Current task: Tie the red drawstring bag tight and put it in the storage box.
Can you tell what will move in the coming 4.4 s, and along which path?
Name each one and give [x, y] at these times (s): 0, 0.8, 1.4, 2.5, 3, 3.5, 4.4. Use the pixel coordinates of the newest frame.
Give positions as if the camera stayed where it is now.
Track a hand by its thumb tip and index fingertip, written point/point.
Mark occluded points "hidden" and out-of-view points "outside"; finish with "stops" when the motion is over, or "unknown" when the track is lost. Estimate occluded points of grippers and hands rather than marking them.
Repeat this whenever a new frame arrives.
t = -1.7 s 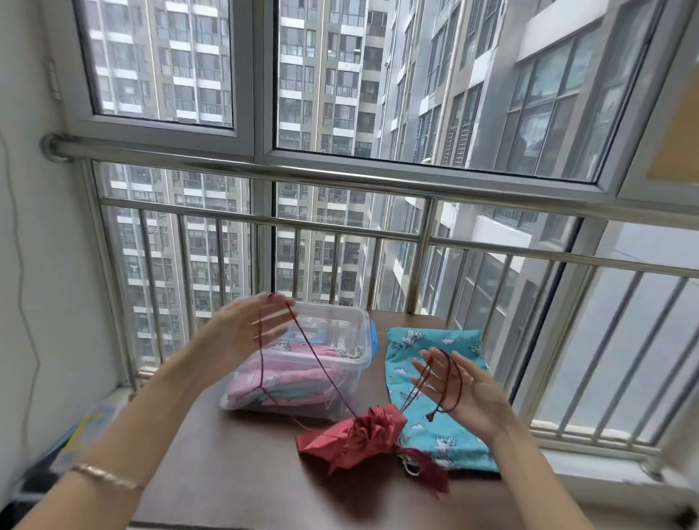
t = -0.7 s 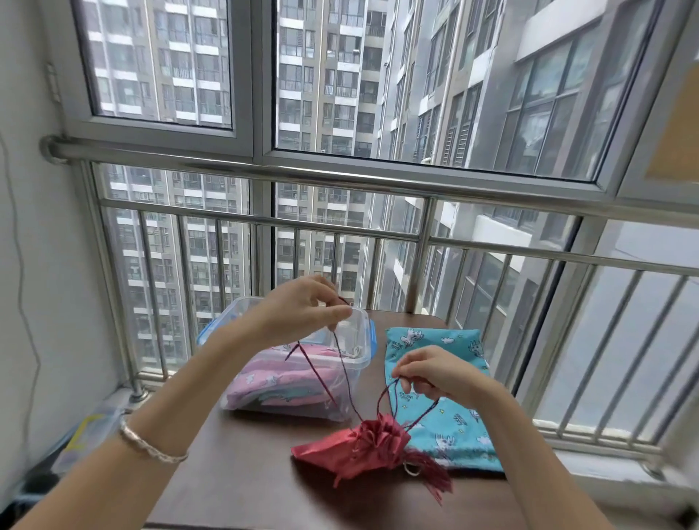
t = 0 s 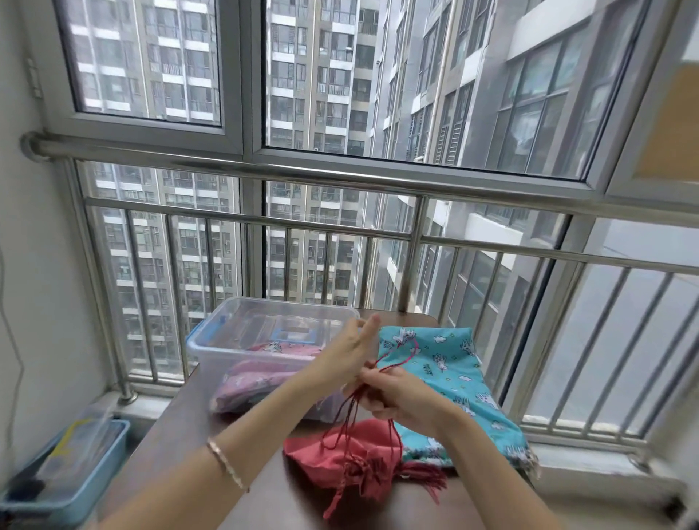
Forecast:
red drawstring bag: [348, 456] [352, 444] [348, 443] [352, 457] [360, 453] [363, 447] [353, 450]
left hand: [382, 318]/[376, 334] [360, 365]/[353, 387] [358, 367]/[343, 388] [346, 391]/[341, 401] [394, 366]/[388, 340] [372, 394]/[378, 391] [369, 417]/[362, 427]
right hand: [354, 372]/[347, 394] [365, 378]/[375, 391] [358, 392]/[353, 386] [373, 424]/[384, 434] [368, 391]/[384, 418] [363, 378]/[364, 408] [358, 399]/[356, 401]

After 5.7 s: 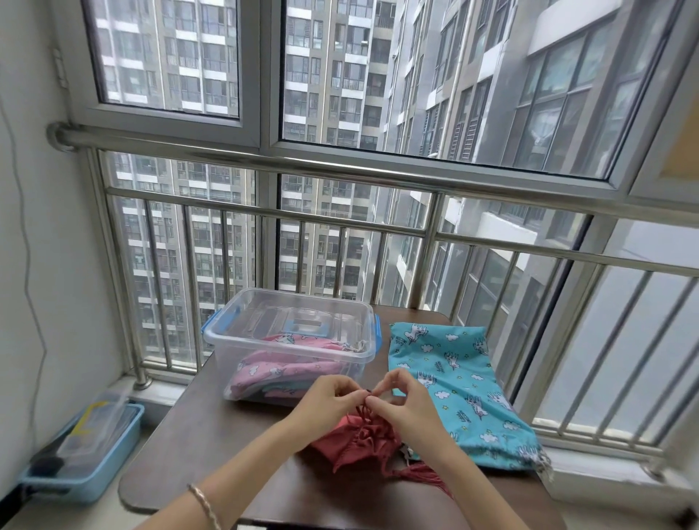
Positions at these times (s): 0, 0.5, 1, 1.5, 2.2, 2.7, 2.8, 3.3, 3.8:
red drawstring bag: [358, 440] [358, 437] [359, 449] [352, 465] [365, 456] [364, 454] [366, 454] [360, 451] [360, 443]
left hand: [367, 394]/[369, 404] [370, 402]/[369, 409] [348, 418]/[348, 418] [355, 422]/[364, 411] [370, 411]/[378, 397] [366, 412]/[389, 390] [368, 411]/[390, 389] [370, 418]/[359, 396] [368, 414]/[370, 408]
right hand: [366, 403]/[383, 396] [379, 401]/[381, 410] [384, 410]/[387, 436] [359, 450]/[379, 456] [358, 434]/[381, 445] [368, 426]/[367, 426] [372, 427]/[368, 426] [372, 426]/[362, 413] [376, 414]/[370, 409]

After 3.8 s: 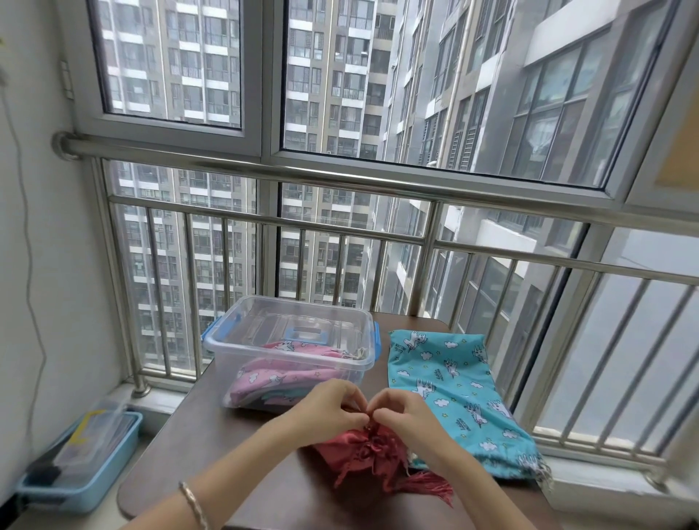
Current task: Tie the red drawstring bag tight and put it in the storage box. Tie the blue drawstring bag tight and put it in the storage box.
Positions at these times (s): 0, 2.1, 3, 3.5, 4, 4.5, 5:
red drawstring bag: [359, 451] [350, 295] [282, 272] [302, 325] [311, 338] stops
left hand: [368, 421]/[369, 416] [355, 313]/[361, 317] [279, 278]/[281, 280] [282, 335]/[288, 319] [320, 312]/[332, 309] [443, 368]/[442, 358] [414, 441]/[407, 433]
right hand: [375, 422]/[370, 416] [379, 271]/[359, 244] [328, 308]/[321, 295] [319, 328]/[311, 335] [337, 313]/[323, 312] [466, 375]/[440, 373] [518, 451]/[506, 442]

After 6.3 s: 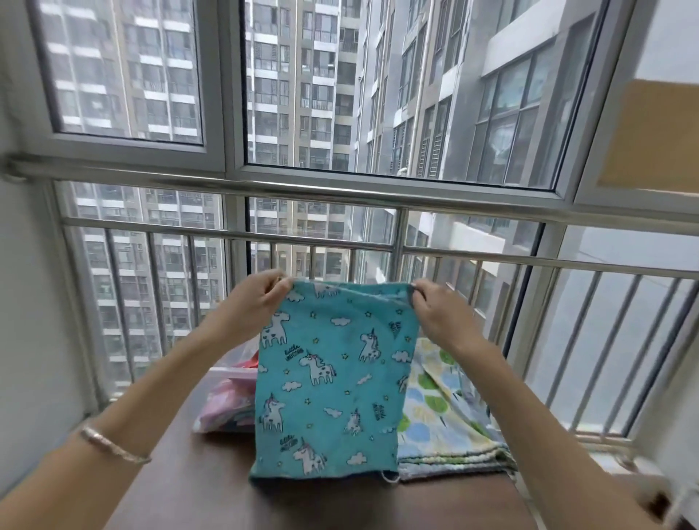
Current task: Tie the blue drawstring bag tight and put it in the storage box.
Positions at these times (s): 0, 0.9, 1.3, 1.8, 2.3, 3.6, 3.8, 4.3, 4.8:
blue unicorn drawstring bag: [331, 378] [323, 396] [319, 394] [322, 398] [321, 396] [318, 405] stops
left hand: [293, 283]/[290, 304] [222, 251]/[240, 263] [350, 243]/[361, 233] [358, 266]/[337, 260] [347, 277]/[342, 302] [314, 288]/[316, 266] [324, 312]/[304, 269] [340, 316]/[303, 273] [345, 308]/[322, 272]
right hand: [412, 288]/[411, 307] [460, 292]/[453, 293] [331, 313]/[321, 322] [334, 271]/[333, 294] [357, 300]/[350, 306] [370, 307]/[361, 331] [378, 315]/[384, 374] [380, 335]/[373, 335] [372, 305]/[366, 303]

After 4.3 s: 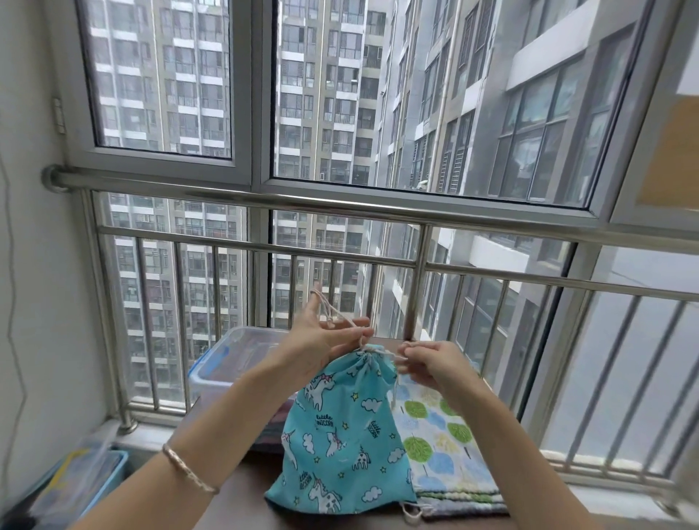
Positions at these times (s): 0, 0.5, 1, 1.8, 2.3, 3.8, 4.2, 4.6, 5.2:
left hand: [364, 339]/[327, 291] [370, 330]/[347, 291] [378, 312]/[370, 259] [354, 333]/[352, 346] [348, 321]/[354, 331] [370, 320]/[371, 332] [345, 327]/[342, 336] [353, 324]/[355, 334] [373, 327]/[373, 332]
right hand: [404, 358]/[397, 358] [397, 327]/[391, 324] [359, 341]/[353, 344] [386, 316]/[374, 322] [362, 304]/[354, 322] [363, 315]/[366, 324] [394, 321]/[397, 327] [363, 336]/[377, 359] [351, 360]/[375, 372]

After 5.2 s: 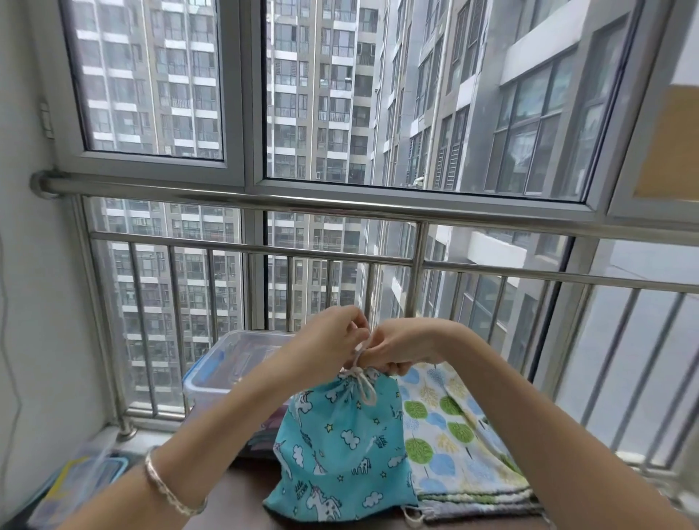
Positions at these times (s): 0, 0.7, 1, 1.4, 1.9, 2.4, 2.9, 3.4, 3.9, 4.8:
blue unicorn drawstring bag: [342, 448] [342, 453] [342, 449] [344, 447] [342, 446] [344, 444] [341, 446] [358, 321] [320, 304] [294, 377]
left hand: [368, 330]/[369, 335] [372, 343]/[374, 332] [372, 354]/[373, 322] [374, 354]/[370, 364] [371, 333]/[369, 342] [363, 336]/[358, 350] [348, 334]/[354, 353] [371, 359]/[383, 374] [270, 311]/[269, 317] [280, 382]/[287, 346]
right hand: [347, 364]/[371, 376] [370, 379]/[374, 382] [367, 366]/[368, 367] [363, 351]/[359, 352] [368, 344]/[372, 331] [384, 334]/[386, 347] [355, 385]/[349, 360] [361, 204]/[366, 201] [407, 275]/[403, 262] [342, 348]/[345, 357]

